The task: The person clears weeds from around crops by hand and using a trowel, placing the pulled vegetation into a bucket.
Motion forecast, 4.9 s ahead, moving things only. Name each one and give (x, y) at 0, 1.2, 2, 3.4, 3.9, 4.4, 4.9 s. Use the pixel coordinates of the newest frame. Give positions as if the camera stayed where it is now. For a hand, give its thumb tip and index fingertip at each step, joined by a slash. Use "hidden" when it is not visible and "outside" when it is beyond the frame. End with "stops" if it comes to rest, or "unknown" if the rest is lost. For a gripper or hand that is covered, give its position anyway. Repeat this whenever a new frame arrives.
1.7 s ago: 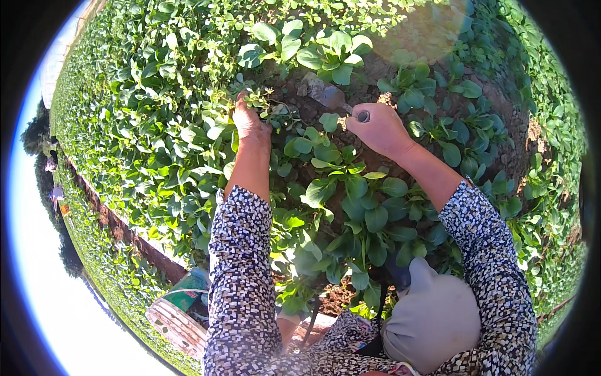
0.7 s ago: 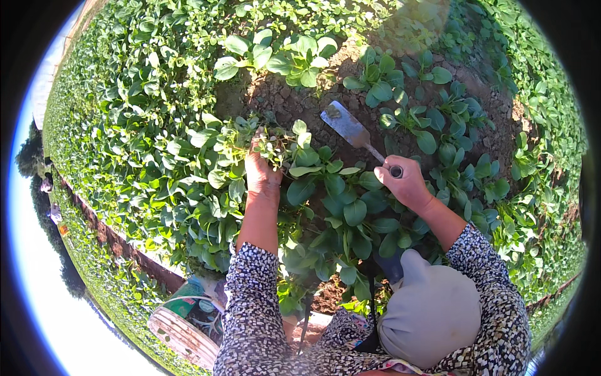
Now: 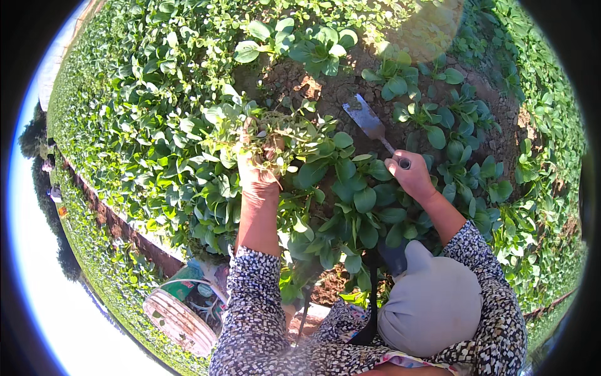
metal hand trowel: (377, 131) (296, 354) outside (202, 324) (218, 294) (171, 288) (162, 303)
white bucket with green label: (188, 306) (188, 306) (188, 306) (167, 275) (173, 276) (133, 282) (140, 269)
bunch of small-leaved weeds: (265, 137) (187, 343) stops
left hand: (256, 128)/(265, 122) (152, 289)/(147, 283) (182, 289)/(178, 277) (174, 292)/(181, 289) (194, 293)/(194, 285) (163, 297)/(159, 295) (156, 276)/(157, 266)
right hand: (391, 161)/(400, 170) outside/(383, 362) outside (215, 328)/(215, 319) (228, 300)/(235, 290) (183, 297)/(183, 283) (167, 304)/(171, 301)

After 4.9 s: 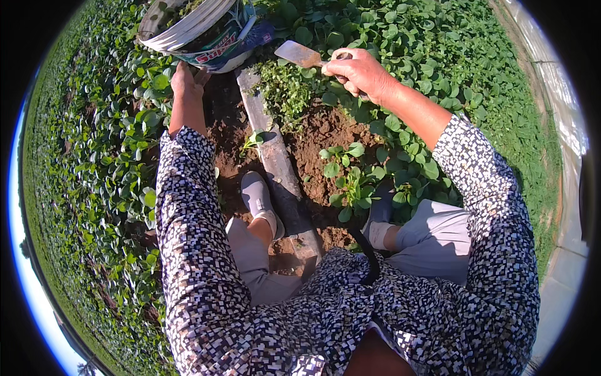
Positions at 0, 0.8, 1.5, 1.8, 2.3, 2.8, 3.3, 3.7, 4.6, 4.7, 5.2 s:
metal hand trowel: (315, 60) (433, 174) (448, 98) (426, 48) outside (501, 144) (475, 143) (455, 152) (450, 168) (450, 167) (449, 163)
left hand: (193, 59)/(197, 60) (276, 167)/(288, 167) (242, 184)/(247, 186) (314, 248)/(308, 242) (316, 110)/(307, 113) (396, 104)/(394, 105) (413, 148)/(414, 136) (414, 141)/(416, 130) (441, 161)/(444, 149) (443, 152)/(444, 143) (422, 150)/(410, 132)
right hand: (330, 68)/(339, 73) (423, 119)/(433, 144) (484, 104)/(489, 124) (461, 64)/(461, 71) outside/(389, 14) (504, 170)/(505, 181) (474, 161)/(474, 167) (456, 169)/(457, 175) (452, 189)/(456, 194) (450, 185)/(455, 191) (453, 185)/(456, 189)

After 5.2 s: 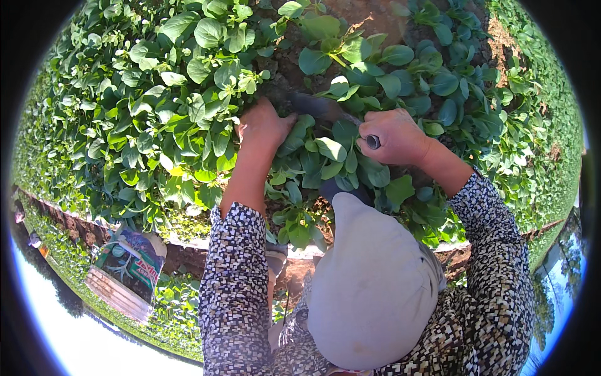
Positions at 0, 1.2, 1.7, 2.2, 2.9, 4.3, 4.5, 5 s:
metal hand trowel: (336, 112) (323, 117) (328, 116) (336, 97) (349, 124) (343, 129) (341, 130) (340, 140)
handful of green leafy weeds: hidden hidden hidden (248, 88) (279, 102) (274, 140) (264, 154) (274, 149)
left hand: (295, 116)/(265, 109) (275, 106)/(272, 105) (272, 100)/(272, 99) (254, 82)/(257, 80) (285, 115)/(273, 110) (292, 175)/(289, 163) (279, 200)/(272, 167) (302, 145)/(281, 146)
right hand: (364, 143)/(373, 143) (347, 144)/(354, 144) (349, 144)/(361, 141) (366, 113)/(380, 123) (374, 155)/(383, 156) (364, 160)/(376, 159) (364, 157)/(374, 158) (363, 166)/(372, 165)

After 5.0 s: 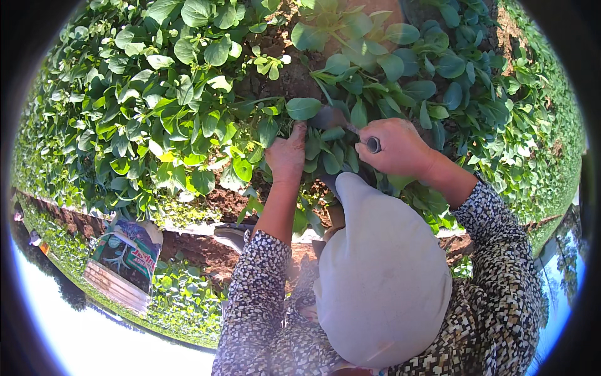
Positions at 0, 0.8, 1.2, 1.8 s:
metal hand trowel: (340, 120) (327, 125) (318, 130) (311, 124)
handful of green leafy weeds: (270, 130) (268, 129) (272, 109) (249, 94)
left hand: (300, 125)/(278, 126) (284, 127)/(280, 129) (283, 119)/(278, 109) (260, 111)/(254, 108)
right hand: (364, 148)/(374, 148) (358, 151)/(371, 150) (341, 159)/(352, 159) (339, 165)/(344, 161)

